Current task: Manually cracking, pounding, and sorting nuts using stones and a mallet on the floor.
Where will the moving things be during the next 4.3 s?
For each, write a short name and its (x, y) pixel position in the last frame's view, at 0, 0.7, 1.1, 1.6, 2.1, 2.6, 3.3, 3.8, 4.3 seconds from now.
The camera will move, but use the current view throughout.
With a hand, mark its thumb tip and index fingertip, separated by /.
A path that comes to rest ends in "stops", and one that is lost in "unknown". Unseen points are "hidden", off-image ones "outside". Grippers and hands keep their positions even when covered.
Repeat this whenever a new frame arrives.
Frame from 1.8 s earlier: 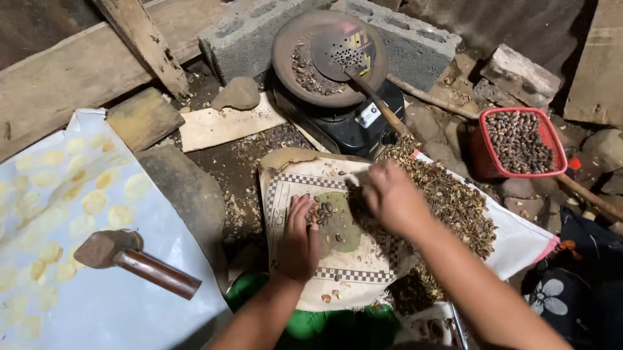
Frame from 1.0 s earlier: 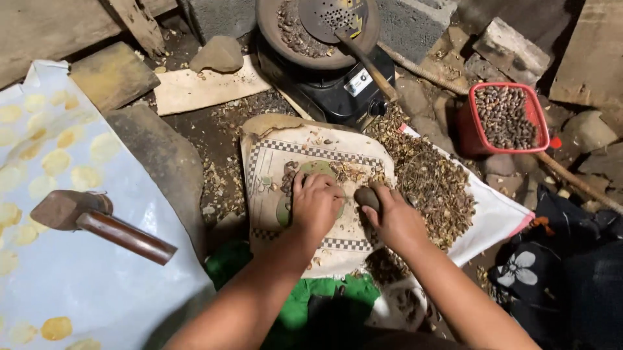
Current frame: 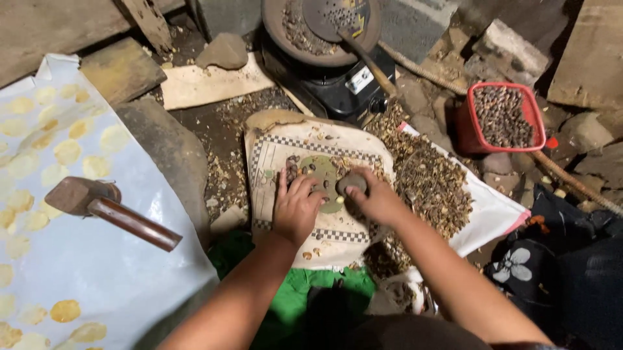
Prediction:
round grey pounding stone: (351, 184) (347, 189) (342, 199) (340, 179) (328, 186) (318, 191) (356, 192) (355, 189) (341, 191)
left hand: (321, 204)/(322, 196) (324, 191)/(321, 184) (310, 207)/(293, 179) (314, 209)/(299, 184) (304, 197)/(304, 189) (313, 214)/(286, 179) (284, 177)/(294, 170) (333, 199)/(332, 178) (280, 202)/(281, 187)
right hand: (349, 193)/(353, 175) (344, 199)/(348, 174) (345, 214)/(347, 189) (336, 187)/(341, 166) (330, 196)/(331, 174) (326, 201)/(322, 178) (354, 203)/(360, 183) (355, 199)/(362, 177) (339, 205)/(340, 182)

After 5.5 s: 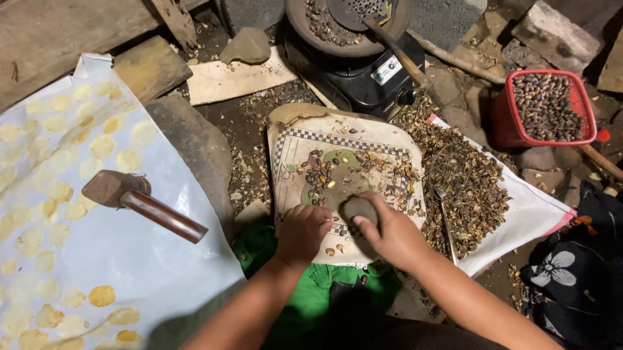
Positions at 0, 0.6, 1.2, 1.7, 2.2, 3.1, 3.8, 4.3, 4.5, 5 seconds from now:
round grey pounding stone: (359, 211) (380, 193) (386, 187) (354, 185) (361, 187) (380, 186) (368, 173) (360, 189) (383, 182) (381, 183)
left hand: (332, 225)/(328, 218) (314, 195)/(313, 190) (356, 190)/(358, 181) (341, 212)/(310, 171) (342, 220)/(313, 171) (352, 190)/(356, 179) (347, 214)/(321, 170) (306, 187)/(304, 169) (310, 164)/(314, 158) (368, 187)/(363, 177)
right hand: (358, 220)/(365, 196) (373, 200)/(383, 178) (385, 192)/(396, 170) (360, 198)/(361, 172) (361, 197)/(364, 176) (376, 189)/(386, 168) (365, 175)/(373, 155) (366, 201)/(359, 175) (381, 194)/(387, 170) (382, 193)/(387, 168)

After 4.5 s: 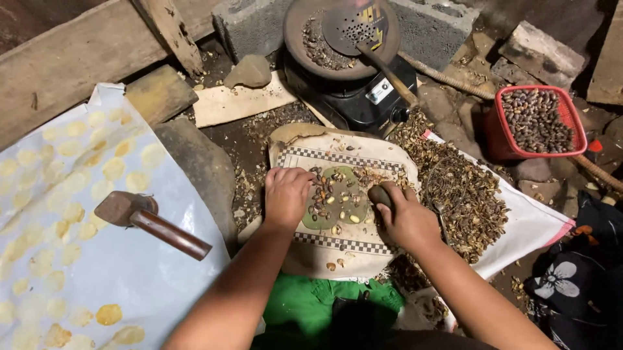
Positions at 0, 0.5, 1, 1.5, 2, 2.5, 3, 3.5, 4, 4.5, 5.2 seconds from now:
round grey pounding stone: (380, 195) (378, 197) (360, 195) (363, 189) (386, 198) (386, 194) (365, 194) (360, 198) (394, 174) stops
left hand: (309, 180)/(313, 174) (365, 200)/(361, 191) (352, 233)/(325, 193) (349, 233)/(321, 191) (332, 189)/(329, 186) (363, 199)/(370, 181) (355, 236)/(329, 193) (352, 235)/(328, 194) (345, 232)/(329, 196) (340, 217)/(346, 212) (328, 209)/(327, 215)
right hand: (378, 207)/(382, 184) (378, 206)/(382, 182) (365, 206)/(364, 184) (364, 196)/(367, 174) (386, 206)/(393, 184) (386, 204)/(392, 182) (367, 204)/(365, 178) (365, 210)/(368, 186) (355, 204)/(350, 195) (364, 205)/(360, 201) (368, 205)/(370, 197)

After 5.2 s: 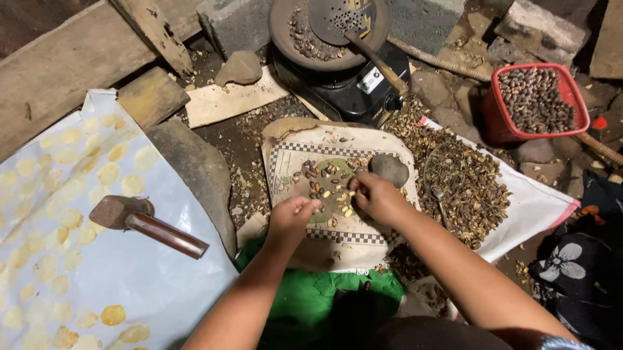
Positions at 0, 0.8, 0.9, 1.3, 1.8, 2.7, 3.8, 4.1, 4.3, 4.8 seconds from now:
brown square-headed mallet: (143, 223) (143, 223) (143, 223) (143, 223) (143, 223) (123, 201) (76, 206) (97, 209) (77, 218) (99, 220)
handful of pale nut kernels: (345, 205) (325, 214) (319, 223) (299, 221) (303, 220) hidden hidden hidden hidden hidden
left hand: (316, 204)/(316, 210) (314, 203)/(333, 206) (317, 206)/(330, 209) (299, 202)/(305, 202) (297, 202)/(311, 198) (46, 259)/(38, 252) (35, 261)/(21, 253) (37, 266)/(30, 268) (68, 248)/(65, 250) (45, 274)/(35, 265)
right hand: (357, 197)/(358, 189) (342, 219)/(336, 206) (338, 203)/(332, 192) (333, 195)/(332, 184) (336, 192)/(338, 187) (128, 215)/(152, 200) (78, 217)/(106, 199) (100, 221)/(125, 207) (84, 227)/(113, 218) (95, 218)/(123, 205)

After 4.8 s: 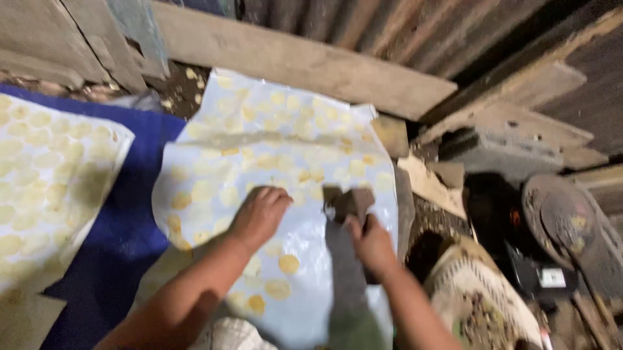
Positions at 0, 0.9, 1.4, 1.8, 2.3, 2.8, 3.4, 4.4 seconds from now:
brown square-headed mallet: (356, 216) (334, 216) (355, 201) (336, 223) (340, 209) (334, 205) (307, 219) (313, 217)
left hand: (288, 210)/(289, 199) (281, 209)/(278, 188) (305, 213)/(303, 208) (283, 204)/(278, 190) (268, 209)/(270, 200) (267, 205)/(265, 197) (265, 208)/(270, 192) (263, 219)/(265, 203)
right hand: (351, 210)/(365, 215) (328, 217)/(343, 216) (343, 211)/(354, 219) (328, 233)/(345, 234) (332, 215)/(347, 222) (326, 215)/(345, 217) (306, 232)/(322, 224) (308, 236)/(325, 237)

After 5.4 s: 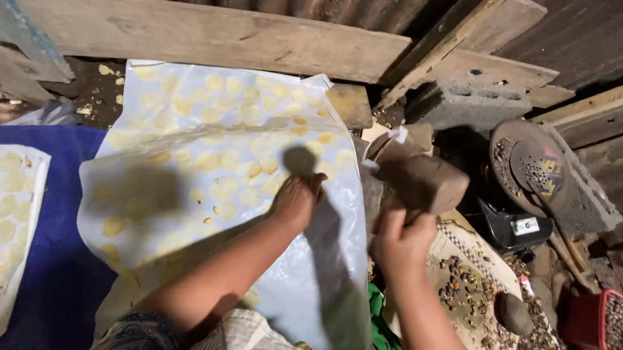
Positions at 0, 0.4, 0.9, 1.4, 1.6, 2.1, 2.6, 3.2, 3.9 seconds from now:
brown square-headed mallet: (419, 192) (352, 183) (378, 190) (354, 192) (341, 204) (350, 198) (370, 200) (367, 189) (361, 195)
left hand: (323, 195)/(325, 180) (225, 214)/(219, 198) (316, 203)/(316, 191) (241, 221)/(223, 186) (231, 219)/(223, 188) (214, 222)/(208, 216) (308, 198)/(318, 195) (274, 174)/(283, 163) (263, 201)/(257, 162)
right hand: (387, 204)/(389, 203) (340, 193)/(353, 192) (362, 206)/(369, 208) (342, 203)/(354, 207) (334, 213)/(352, 212) (345, 197)/(359, 192) (362, 205)/(376, 206) (362, 195)/(379, 192) (352, 201)/(370, 199)

